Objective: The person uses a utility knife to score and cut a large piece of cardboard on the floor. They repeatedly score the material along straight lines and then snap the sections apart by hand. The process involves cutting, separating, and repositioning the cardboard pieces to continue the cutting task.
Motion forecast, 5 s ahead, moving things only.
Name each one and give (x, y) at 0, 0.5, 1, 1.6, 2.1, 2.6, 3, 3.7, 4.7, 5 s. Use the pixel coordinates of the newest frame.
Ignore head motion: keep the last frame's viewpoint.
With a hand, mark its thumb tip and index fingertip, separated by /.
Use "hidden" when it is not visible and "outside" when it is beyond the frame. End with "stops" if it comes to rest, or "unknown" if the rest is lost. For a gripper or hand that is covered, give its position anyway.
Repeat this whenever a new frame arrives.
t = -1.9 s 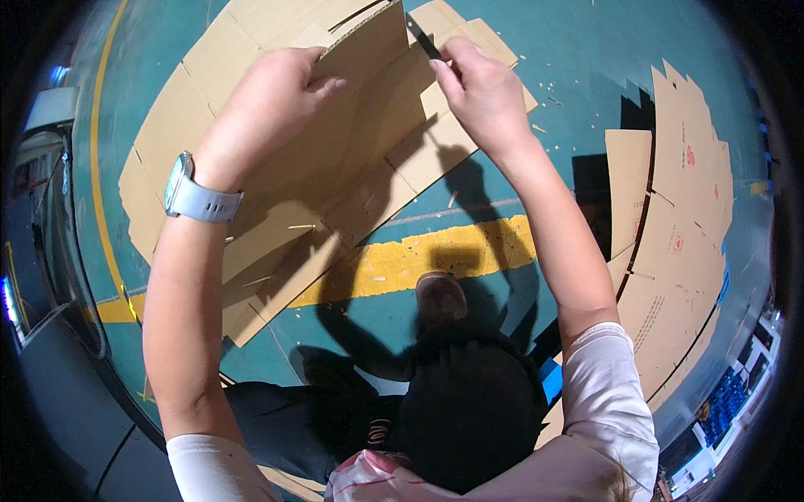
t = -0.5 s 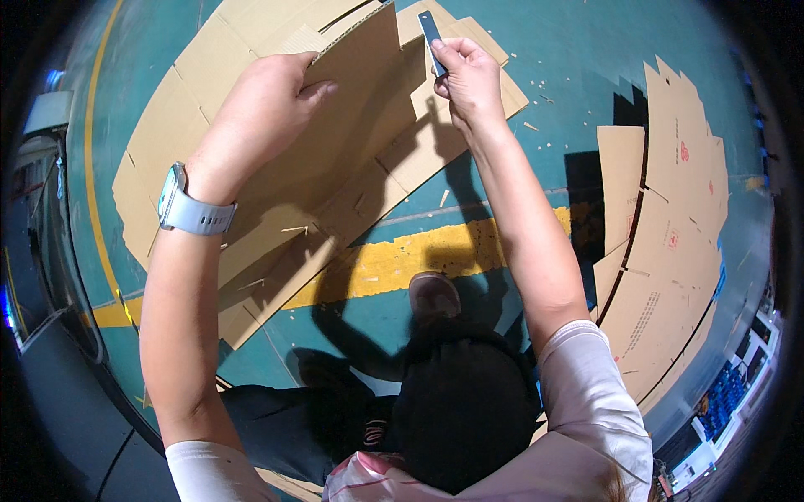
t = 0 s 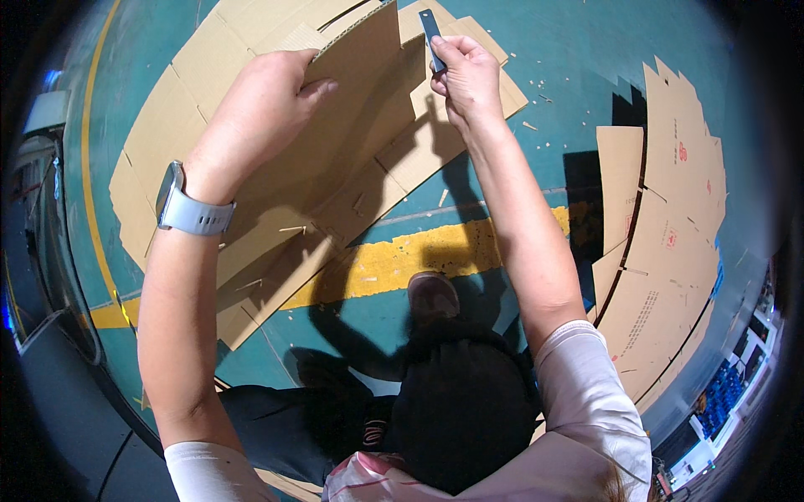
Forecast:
flat metal utility knife blade: (433, 41) (432, 45) (434, 54) (423, 56) (408, 54) (407, 67) (415, 55) (409, 67) hidden hidden
right hand: (433, 36)/(435, 47) (431, 44)/(432, 53) (433, 55)/(435, 65) (424, 53)/(424, 63) (410, 50)/(410, 62) (409, 64)/(406, 75) (416, 52)/(414, 63) (410, 63)/(407, 73) (427, 50)/(410, 38) (419, 41)/(414, 32)

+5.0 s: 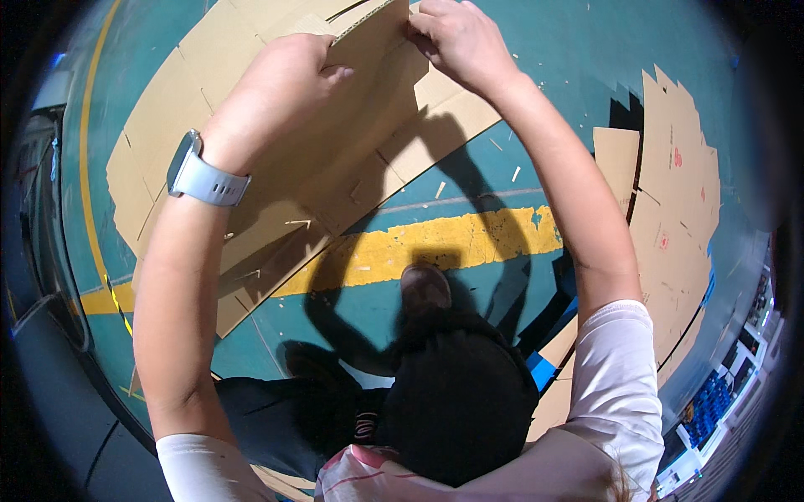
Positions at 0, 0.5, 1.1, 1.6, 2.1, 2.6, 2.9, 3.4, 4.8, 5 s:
large slotted cardboard sheet: (312, 143) (265, 176) (247, 197) (251, 205) (249, 210) (251, 211) (252, 211) (234, 219) (255, 202) (258, 212)
flat metal utility knife blade: hidden (498, 99) (299, 148) (286, 144) (302, 161) (294, 140) (301, 147) (351, 162) (347, 206) (362, 218)
left hand: (348, 66)/(329, 55) (211, 198)/(198, 194) (257, 100)/(247, 101) (253, 108)/(248, 113) (248, 105)/(247, 113) (254, 105)/(253, 117) (254, 106)/(252, 116) (252, 172)/(230, 157) (313, 126)/(293, 135) (242, 193)/(238, 164)
right hand: (429, 34)/(424, 25) (500, 111)/(504, 85) (317, 173)/(321, 169) (292, 152)/(297, 150) (322, 180)/(326, 179) (300, 149)/(304, 146) (316, 165)/(321, 163) (363, 180)/(375, 178) (305, 151)/(303, 160) (297, 149)/(302, 160)

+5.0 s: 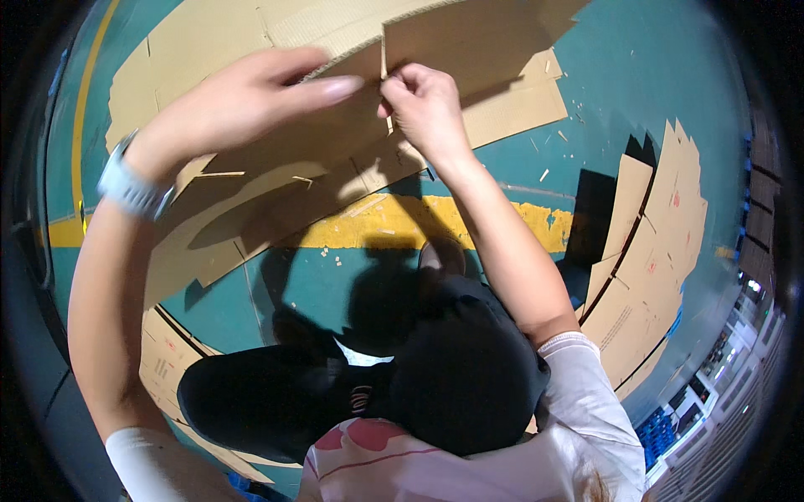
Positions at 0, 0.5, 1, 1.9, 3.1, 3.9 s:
large slotted cardboard sheet: (339, 132) (302, 122) (297, 100) (275, 135) (267, 155) (251, 164)
flat metal utility knife blade: (432, 173) (422, 147) (425, 150) (309, 112) (306, 97) (397, 171)
left hand: (344, 100)/(322, 76) (319, 45)/(304, 24) (251, 83)/(243, 77) (273, 51)/(267, 52) (280, 57)/(269, 64) (166, 213)/(157, 201)
right hand: (385, 85)/(383, 98) (431, 145)/(451, 154) (432, 166)/(449, 159) (338, 136)/(337, 130) (326, 123)/(300, 92) (414, 193)/(399, 165)

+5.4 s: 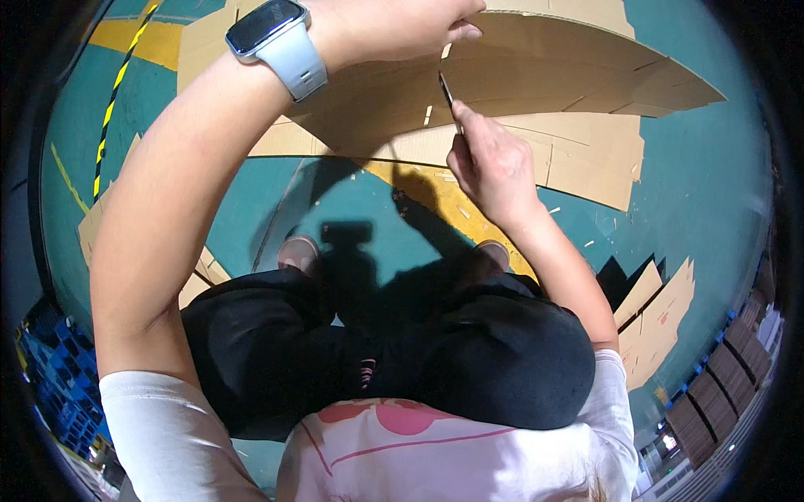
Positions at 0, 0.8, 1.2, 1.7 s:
large slotted cardboard sheet: (408, 90) (423, 91) (431, 92) (420, 95)
flat metal utility knife blade: (450, 100) (460, 108) (449, 114) (449, 135)
right hand: (459, 144)/(457, 106) (466, 151)/(467, 113) (448, 124)/(457, 111) (442, 97)/(445, 103)

